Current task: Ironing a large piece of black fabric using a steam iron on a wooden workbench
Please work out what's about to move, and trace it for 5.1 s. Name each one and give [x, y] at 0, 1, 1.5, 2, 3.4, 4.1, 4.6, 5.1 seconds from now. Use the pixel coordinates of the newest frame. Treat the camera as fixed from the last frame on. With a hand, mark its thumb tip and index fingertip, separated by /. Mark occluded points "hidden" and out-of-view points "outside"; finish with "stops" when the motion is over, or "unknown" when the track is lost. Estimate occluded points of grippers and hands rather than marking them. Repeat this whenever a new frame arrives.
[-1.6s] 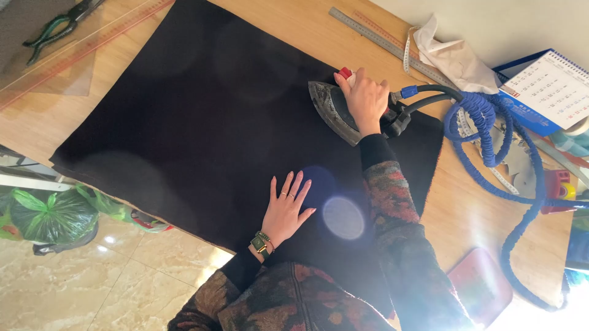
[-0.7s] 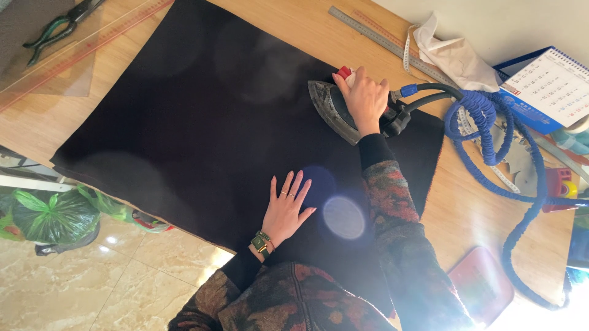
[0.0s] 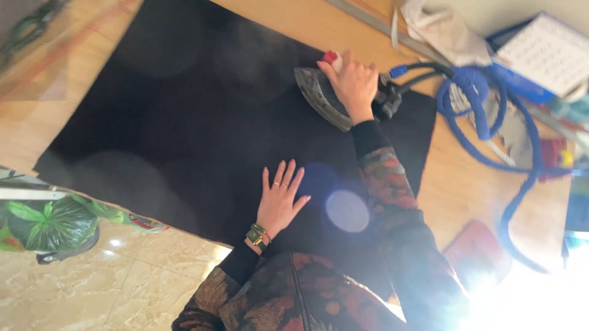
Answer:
steam iron with blue hose: [341, 95] [401, 145] [401, 115] [403, 113] [392, 163] [382, 102] [381, 101] [378, 157]
right hand: [318, 63]/[345, 64] [383, 122]/[412, 125] [385, 86]/[415, 94] [386, 81]/[416, 90] [370, 151]/[401, 150] [364, 70]/[392, 77] [362, 69]/[391, 75] [357, 143]/[384, 140]

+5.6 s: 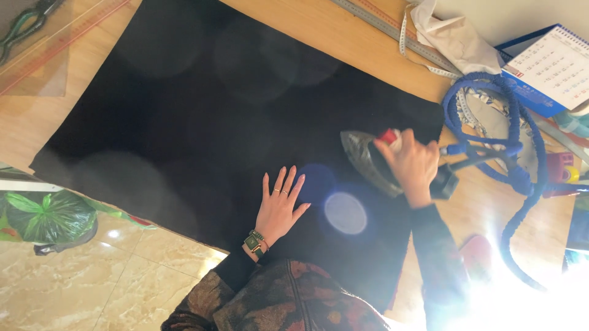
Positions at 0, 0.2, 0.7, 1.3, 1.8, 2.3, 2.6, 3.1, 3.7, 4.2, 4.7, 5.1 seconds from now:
steam iron with blue hose: [393, 165] [402, 141] [406, 131] [385, 214] [393, 190] [382, 237] [379, 281] [376, 294] [373, 295] [440, 296] [480, 286] [481, 307]
left hand: [310, 203]/[305, 175] [309, 204]/[304, 176] [310, 205]/[303, 177] [310, 205]/[304, 177] [304, 211]/[298, 185] [302, 248]/[295, 224] [292, 255]/[279, 232] [288, 259]/[275, 235] [288, 258]/[276, 234] [287, 255]/[276, 232] [288, 257]/[277, 233] [264, 247]/[251, 225]
right hand: [373, 146]/[403, 146] [384, 119]/[414, 119] [393, 101]/[419, 105] [362, 215]/[390, 207] [370, 168]/[400, 163] [351, 226]/[381, 215] [347, 281]/[373, 265] [345, 298]/[369, 280] [344, 303]/[362, 278] [422, 292]/[425, 269] [472, 280]/[493, 269] [457, 284]/[486, 259]

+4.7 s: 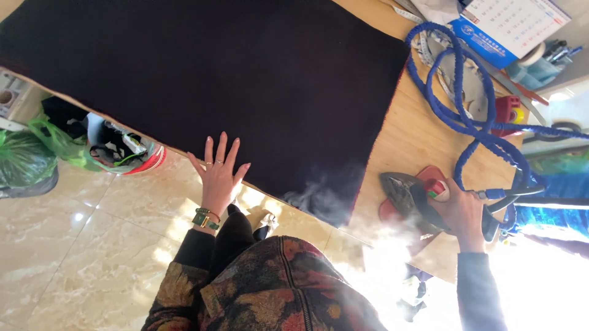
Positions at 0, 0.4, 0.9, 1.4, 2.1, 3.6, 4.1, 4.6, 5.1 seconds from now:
steam iron with blue hose: [430, 204] [425, 206] [419, 195] stops
black fabric with red underside: [225, 78] [225, 78] [255, 83] [275, 76] [294, 86] [331, 143] [320, 62] outside [232, 24]
left hand: [249, 163]/[239, 139] [226, 154]/[214, 130] [23, 53]/outside [128, 43]/[127, 31] [209, 121]/[207, 110] [120, 101]/[135, 82] unknown
right hand: [424, 200]/[442, 190] [407, 191]/[433, 164] [259, 162]/[265, 133] [181, 99]/[175, 53] outside unknown

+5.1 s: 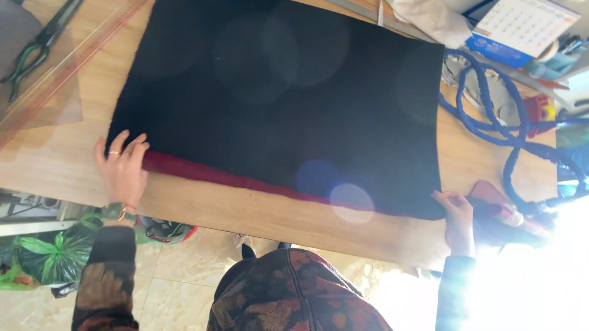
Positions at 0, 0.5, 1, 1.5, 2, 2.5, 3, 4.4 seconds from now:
steam iron with blue hose: [497, 223] [497, 223] [497, 223] [497, 218] [449, 197] [390, 149] [383, 160] [379, 217]
black fabric with red underside: [281, 106] [270, 113] [318, 155] stops
left hand: [132, 159]/[146, 148] [175, 184]/[171, 162] [299, 183]/[288, 159] [377, 232]/[372, 196] [376, 238]/[372, 222] [383, 244]/[377, 222] [385, 249]/[367, 242] [386, 246]/[370, 249]
right hand: [435, 193]/[441, 199] [397, 208]/[410, 195] [375, 217]/[378, 198] [471, 207]/[473, 189] [437, 193]/[455, 171] [365, 139]/[382, 121] [359, 145]/[380, 137] [353, 219]/[372, 201]

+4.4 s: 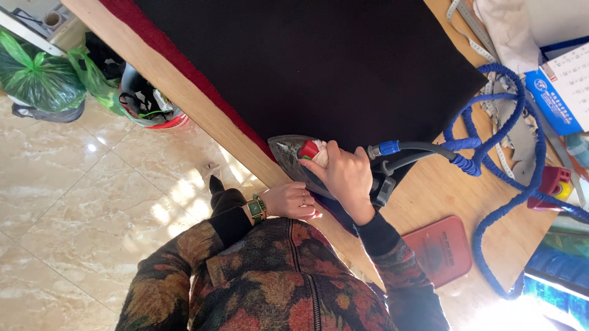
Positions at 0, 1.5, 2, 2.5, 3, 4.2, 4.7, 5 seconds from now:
steam iron with blue hose: [324, 165] [315, 118] [335, 89] [348, 177] [398, 110] [414, 71] [393, 108] [389, 96]
left hand: [320, 214]/[303, 209] [312, 185]/[316, 172] [311, 182]/[314, 161] [297, 152]/[296, 132] [297, 158]/[302, 144] [294, 156]/[295, 156] [294, 157]/[294, 154] [297, 156]/[299, 150]
right hand: [301, 163]/[330, 158] [290, 106]/[324, 100] [312, 63]/[344, 64] [326, 172]/[354, 171] [384, 89]/[414, 97] [407, 34]/[431, 50] [376, 81]/[401, 94] [371, 66]/[395, 80]

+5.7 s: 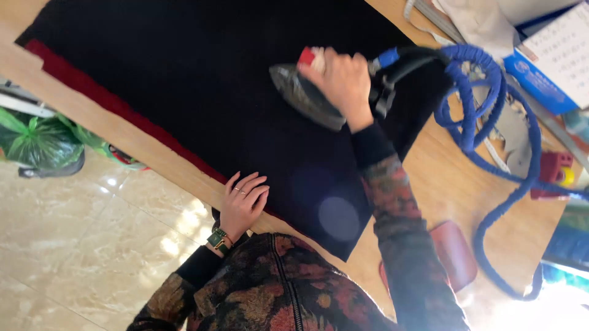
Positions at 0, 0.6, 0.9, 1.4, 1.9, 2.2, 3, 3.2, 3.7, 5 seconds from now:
steam iron with blue hose: [324, 92] [302, 74] [301, 73] [302, 72] [286, 141] [270, 141] [232, 133] [223, 135] [211, 117] [138, 78]
left hand: [266, 189]/[268, 189] [266, 192]/[268, 191] [266, 192]/[267, 191] [264, 190]/[265, 190] [270, 193]/[269, 190] [272, 195]/[271, 192] [270, 198]/[270, 196] [270, 200]/[271, 199] [267, 210]/[264, 210] [191, 163]/[197, 160]
right hand: [299, 68]/[330, 64] [272, 40]/[307, 48] [269, 40]/[305, 45] [271, 40]/[305, 42] [254, 131]/[287, 124] [238, 130]/[272, 122] [197, 125]/[229, 111] [190, 127]/[224, 114] [175, 108]/[207, 94] [97, 66]/[132, 53]

